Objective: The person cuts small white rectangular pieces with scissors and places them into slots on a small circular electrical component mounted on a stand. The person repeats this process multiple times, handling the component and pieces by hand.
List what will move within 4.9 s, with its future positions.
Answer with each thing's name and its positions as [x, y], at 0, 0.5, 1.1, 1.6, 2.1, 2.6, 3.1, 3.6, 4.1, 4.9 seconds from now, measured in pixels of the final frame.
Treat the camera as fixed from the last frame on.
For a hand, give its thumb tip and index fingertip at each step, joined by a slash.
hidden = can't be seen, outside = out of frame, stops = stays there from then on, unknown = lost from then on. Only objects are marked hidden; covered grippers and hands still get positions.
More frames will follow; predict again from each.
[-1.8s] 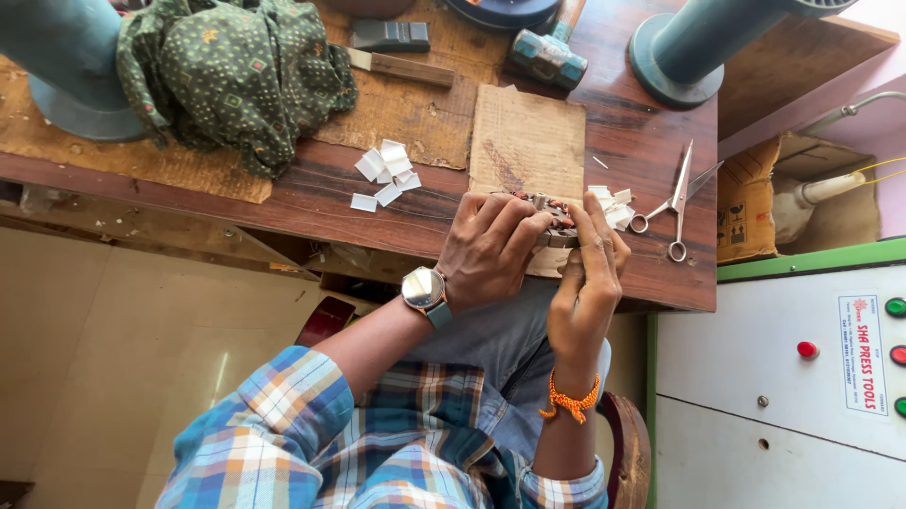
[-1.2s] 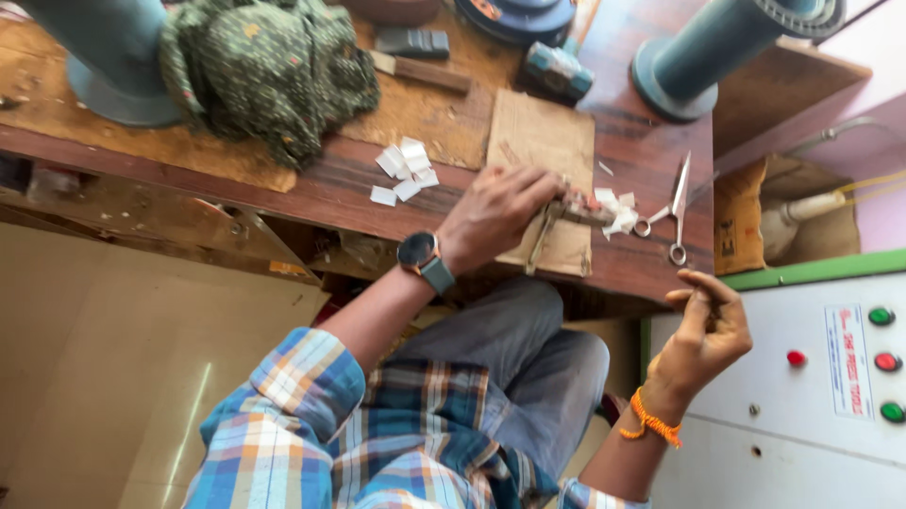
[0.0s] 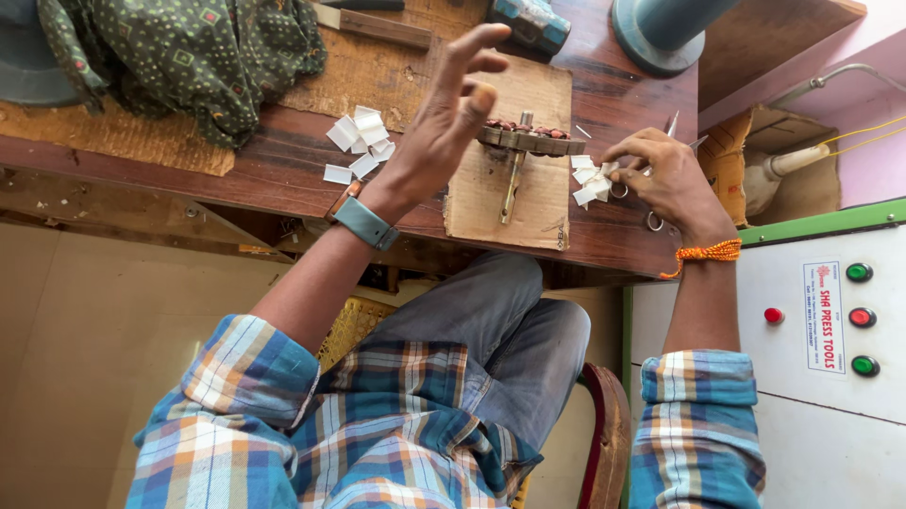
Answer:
small white rectangular piece: [607, 168] [640, 162] [647, 228] [633, 236] [642, 240] [636, 245] [634, 258] [630, 261] hidden hidden
left hand: [484, 97]/[499, 34] [477, 89]/[522, 93] [595, 330]/[590, 352] [567, 314]/[574, 363] [563, 308]/[576, 366] [568, 314]/[579, 373] [571, 314]/[582, 372] [569, 310]/[581, 367] [568, 300]/[573, 279] [504, 359]/[519, 365]
right hand: [611, 176]/[606, 160] [645, 162]/[645, 155] [642, 229]/[657, 214] [633, 243]/[641, 240] [639, 243]/[648, 248] [635, 249]/[647, 257] [637, 263]/[647, 265] [634, 270]/[644, 261] [599, 285]/[600, 273] unknown

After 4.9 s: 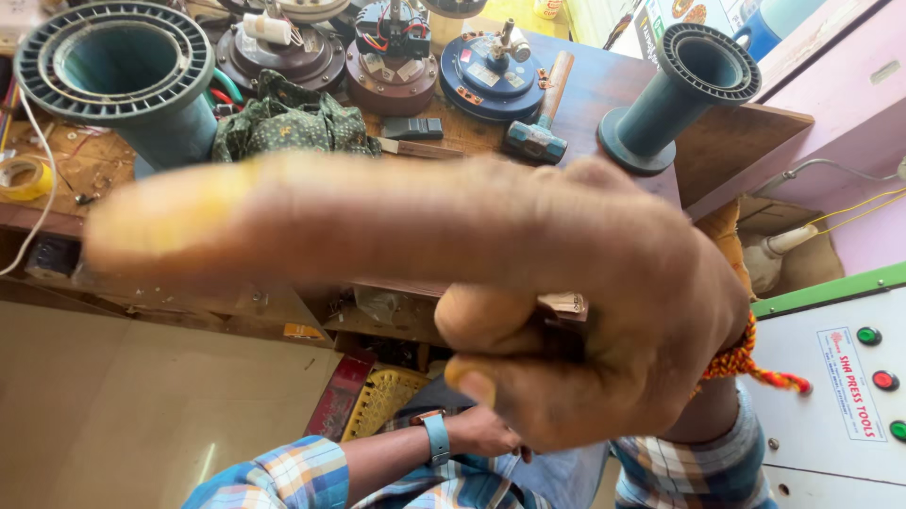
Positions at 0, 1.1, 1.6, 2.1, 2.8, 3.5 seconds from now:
left hand: [533, 437]/[549, 444] [576, 459]/[584, 462] [566, 461]/[573, 465] [565, 457]/[568, 476] [563, 410]/[571, 427] [560, 418]/[568, 438]
right hand: [489, 347]/[425, 167] outside [545, 508]/[488, 495] [645, 265]/[670, 258] [520, 391]/[486, 346] [646, 238]/[664, 233]

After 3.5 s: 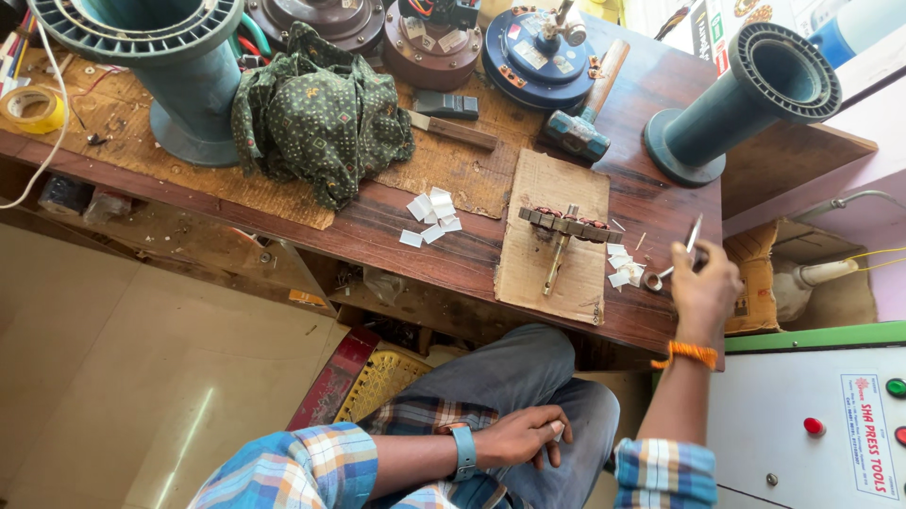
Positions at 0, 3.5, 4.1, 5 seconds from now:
metal scissors: [688, 254] [673, 265] [690, 321] [637, 436]
small white rectangular piece: [556, 427] hidden [541, 411] [615, 375]
left hand: [560, 422]/[565, 443] [582, 233]/[587, 229] [543, 408]/[539, 405] [610, 375]/[616, 365]
right hand: [678, 250]/[697, 248] [683, 297]/[691, 293] [690, 371]/[715, 326] [578, 490]/[568, 431]

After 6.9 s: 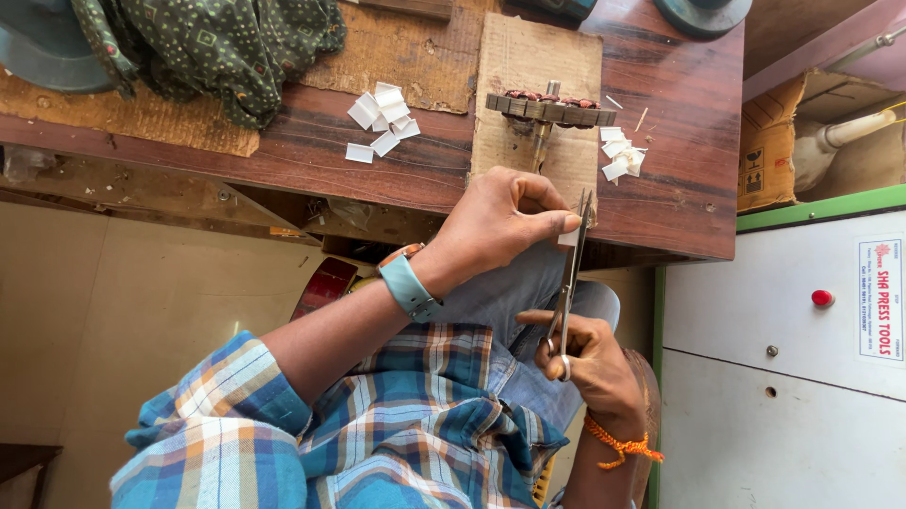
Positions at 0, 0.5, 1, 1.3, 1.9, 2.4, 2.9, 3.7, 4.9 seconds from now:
metal scissors: [569, 280] [674, 274] [647, 298] [645, 297] [666, 293] [636, 270] [636, 270] [577, 279] [563, 281]
small white rectangular piece: [569, 233] [559, 285] [568, 314] [561, 313] [566, 287] [578, 256] [562, 278] [575, 215] [559, 226]
left hand: [573, 219]/[569, 220] [560, 288]/[586, 250] [561, 321]/[585, 298] [563, 322]/[564, 312] [571, 299]/[573, 282] [577, 275]/[587, 261] [567, 283]/[576, 256] [571, 201]/[577, 193] [561, 212]/[558, 208]
right hand: [543, 369]/[526, 325] [598, 309]/[601, 254] [570, 322]/[580, 290] [561, 324]/[574, 300] [566, 296]/[588, 279] [554, 297]/[560, 270] [560, 306]/[565, 275] [557, 373]/[523, 293] [549, 376]/[518, 306]

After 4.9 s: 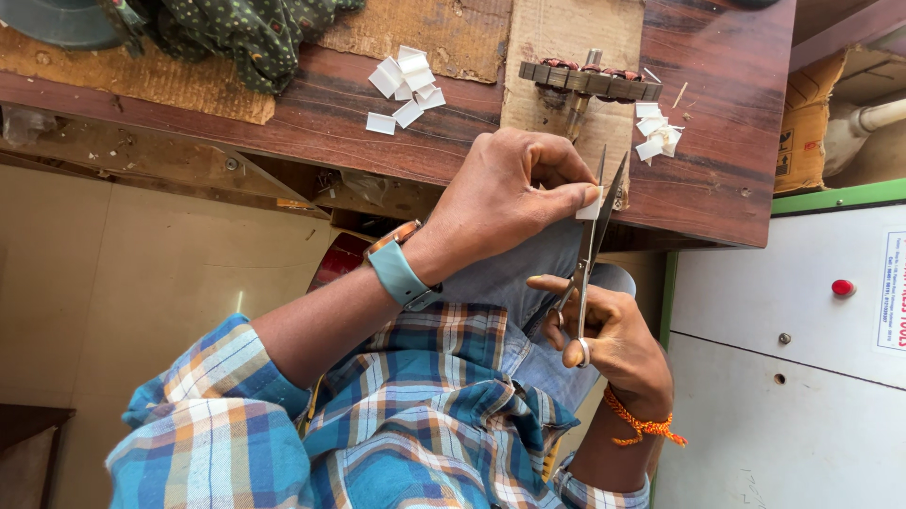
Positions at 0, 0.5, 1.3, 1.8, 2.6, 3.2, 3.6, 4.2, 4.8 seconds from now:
metal scissors: [586, 263] [580, 263] [627, 264] [581, 262] [578, 256] [751, 228] [712, 158] stops
small white rectangular piece: [589, 205] [582, 203] [587, 194] [595, 217] [590, 210] [558, 290] [587, 316] [581, 279] [602, 265]
left hand: [592, 191]/[588, 186] [583, 186]/[581, 185] [585, 196]/[587, 173] [592, 207]/[591, 200] [585, 197]/[586, 195] [560, 286]/[557, 285] [582, 311]/[583, 307] [572, 273]/[574, 268] [596, 261]/[601, 255]
right hand: [569, 360]/[535, 287] [561, 355]/[536, 289] [574, 345]/[560, 276] [546, 359]/[523, 292] [546, 357]/[523, 294] [726, 261]/[745, 225] [728, 212]/[733, 186] [586, 281]/[600, 266] [603, 268]/[614, 265]

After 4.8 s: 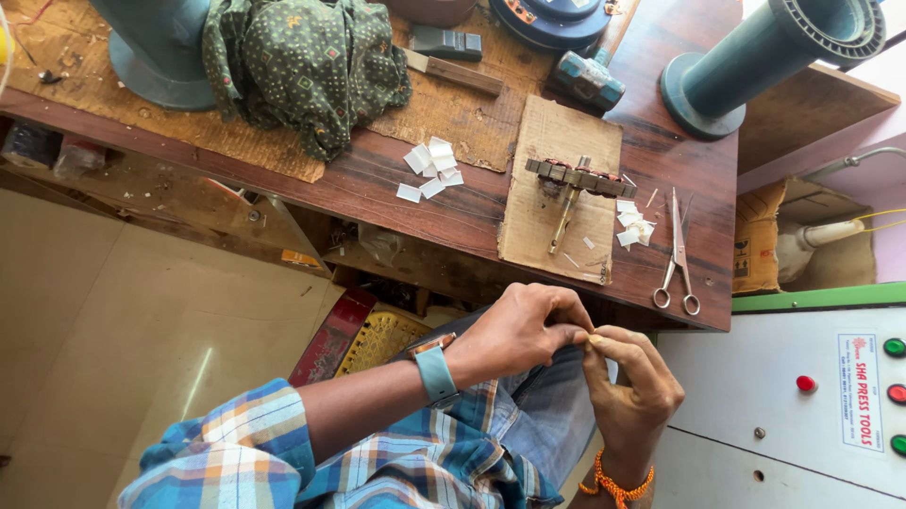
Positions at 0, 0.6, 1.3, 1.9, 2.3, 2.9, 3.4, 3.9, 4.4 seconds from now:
small white rectangular piece: [587, 338] [584, 315] [593, 312] [595, 302] [594, 325] hidden hidden hidden hidden
left hand: [583, 333]/[587, 329] [575, 318]/[574, 307] [582, 324]/[587, 304] [584, 308]/[590, 293] [604, 323]/[594, 308] [610, 349]/[602, 334] [597, 353]/[608, 340] [608, 343]/[606, 325] [599, 405]/[617, 374]
right hand: [589, 341]/[598, 339] [587, 318]/[595, 307] [596, 308]/[593, 301] [600, 301]/[611, 290] [601, 313]/[616, 320] [610, 337]/[629, 349] [626, 343]/[631, 336] [614, 335]/[635, 335] [629, 397]/[622, 392]

